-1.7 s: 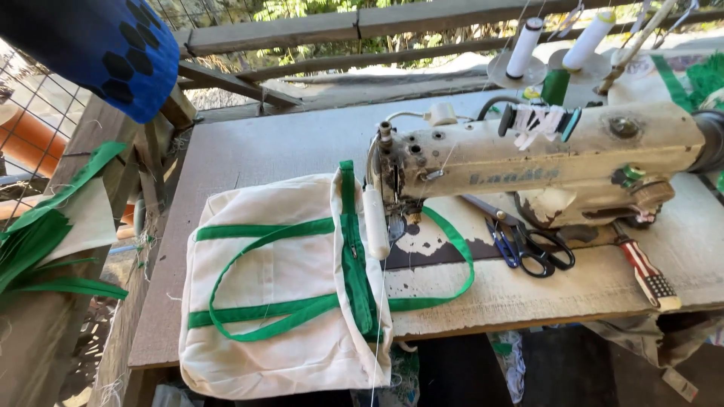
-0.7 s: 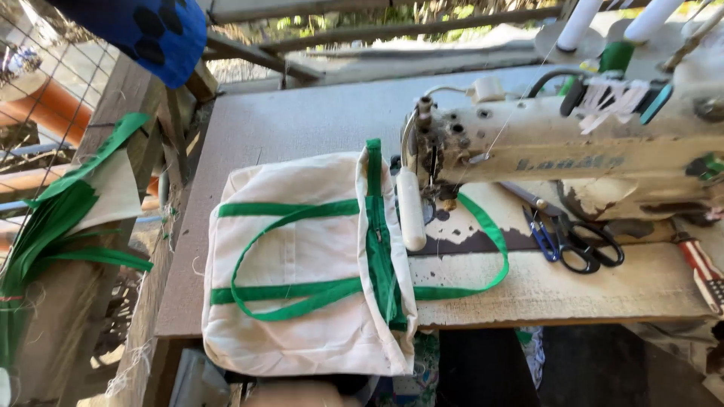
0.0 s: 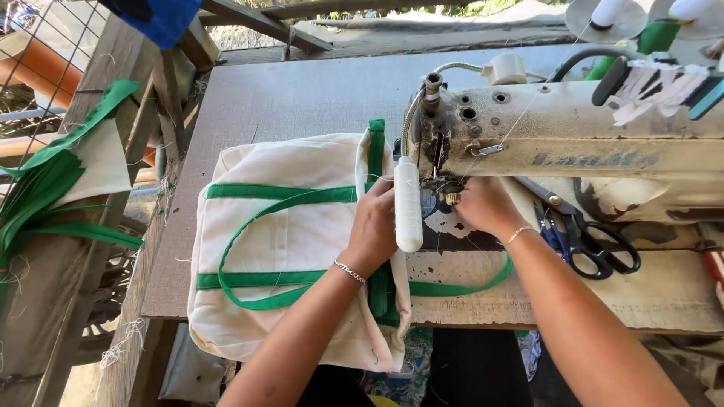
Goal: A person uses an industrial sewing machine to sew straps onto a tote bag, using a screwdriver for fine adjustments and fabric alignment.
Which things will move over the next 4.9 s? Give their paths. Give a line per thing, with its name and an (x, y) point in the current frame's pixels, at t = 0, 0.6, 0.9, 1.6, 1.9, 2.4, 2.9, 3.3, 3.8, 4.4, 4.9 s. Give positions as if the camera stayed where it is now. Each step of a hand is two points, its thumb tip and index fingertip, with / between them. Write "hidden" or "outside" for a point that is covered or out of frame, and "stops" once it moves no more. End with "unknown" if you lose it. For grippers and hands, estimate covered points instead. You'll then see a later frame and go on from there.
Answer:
white sewing thread: (373, 177) (377, 182) (377, 181) (375, 181) (376, 181) (424, 202) (424, 197) stops
left hand: (412, 208)/(412, 187) (413, 212)/(408, 186) (418, 209)/(412, 185) (423, 208)/(414, 191) (423, 210)/(413, 194) (419, 211)/(416, 200) (421, 213)/(413, 198) (422, 213)/(412, 200) (409, 206)/(415, 195) (418, 213)/(414, 206) (415, 211)/(410, 199)
right hand: (459, 200)/(461, 207) (460, 210)/(468, 228) (441, 204)/(456, 220) (429, 199)/(453, 211) (425, 197)/(451, 208) (416, 204)/(431, 206) (429, 200)/(451, 215) (430, 202)/(454, 212) (432, 197)/(453, 212) (422, 190)/(439, 203) (414, 183)/(431, 196)

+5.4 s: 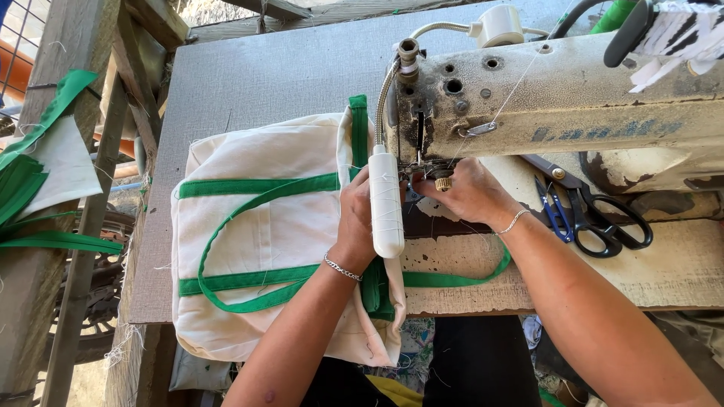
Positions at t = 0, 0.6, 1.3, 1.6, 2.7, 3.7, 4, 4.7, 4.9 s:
white sewing thread: (411, 183) (418, 197) (417, 180) stops
left hand: (403, 189)/(396, 178) (411, 205)/(416, 194) (402, 180)/(405, 178) (406, 181)/(406, 178) (404, 186)/(404, 173) stops
right hand: (415, 186)/(440, 199) (420, 197)/(424, 209) (427, 179)/(450, 194) (426, 177)/(448, 195) (423, 177)/(447, 197) (423, 176)/(443, 197) (424, 178)/(445, 196) (426, 176)/(447, 197) (430, 177)/(450, 197)

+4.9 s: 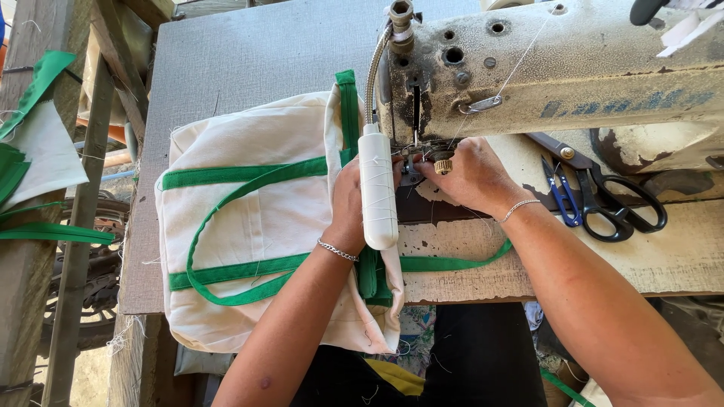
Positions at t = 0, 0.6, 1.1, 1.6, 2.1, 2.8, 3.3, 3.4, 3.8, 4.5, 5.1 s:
left hand: (397, 172)/(401, 153) (404, 166)/(398, 160) (402, 164)/(398, 158) (399, 169)/(396, 154) (398, 181)/(404, 158) (389, 191)/(399, 169) (400, 170)/(401, 161) (397, 169)/(399, 159) (407, 163)/(399, 162) (393, 172)/(398, 150) (388, 176)/(399, 159)
right hand: (428, 158)/(449, 180) (427, 158)/(449, 180) (424, 156)/(449, 178) (414, 154)/(444, 175) (412, 156)/(442, 176) (415, 166)/(416, 169) (430, 154)/(445, 175) (423, 154)/(441, 173) (423, 156)/(439, 172) (419, 153)/(436, 173) (426, 155)/(439, 173)

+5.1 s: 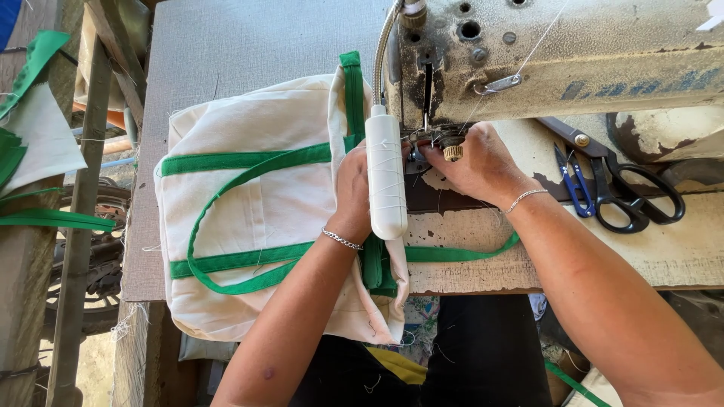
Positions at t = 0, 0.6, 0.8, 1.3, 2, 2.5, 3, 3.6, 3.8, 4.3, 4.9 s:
left hand: (393, 163)/(404, 146) (376, 150)/(388, 181) (377, 152)/(385, 179) (399, 156)/(384, 178) (402, 154)/(382, 176) (385, 150)/(402, 172) (384, 155)/(390, 177) (387, 165)/(391, 167) (387, 166)/(393, 164) (388, 170)/(398, 158) (394, 162)/(402, 148)
right hand: (433, 142)/(446, 160) (423, 153)/(454, 167) (439, 149)/(439, 159) (440, 150)/(437, 159) (422, 151)/(440, 156) (419, 150)/(441, 160) (435, 146)/(434, 153) (428, 142)/(442, 159) stops

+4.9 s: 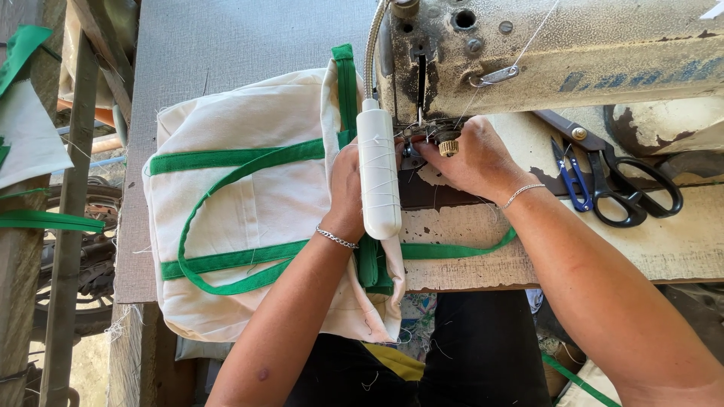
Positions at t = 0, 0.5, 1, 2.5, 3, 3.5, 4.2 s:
white sewing thread: (411, 142) (411, 143) (412, 144) hidden hidden (371, 317) (424, 143)
left hand: (390, 157)/(398, 143) (394, 163)/(404, 142) (408, 153)/(401, 148) unknown

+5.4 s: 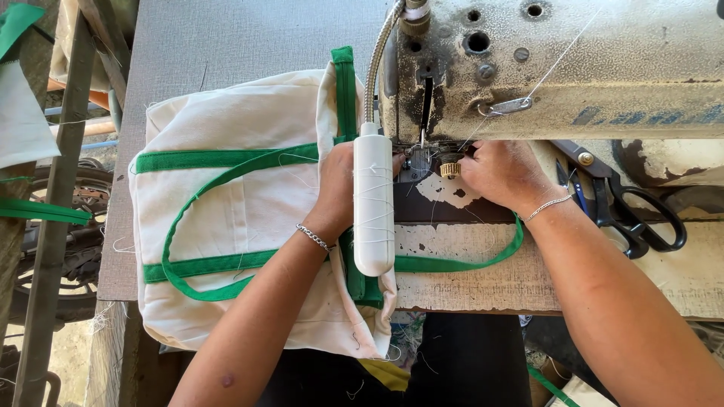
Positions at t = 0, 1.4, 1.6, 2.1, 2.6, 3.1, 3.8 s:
right hand: (463, 145)/(479, 164) (447, 144)/(473, 161) (448, 146)/(473, 163) (457, 151)/(477, 168) (454, 151)/(470, 159) (462, 154)/(476, 164) (468, 154)/(484, 173)

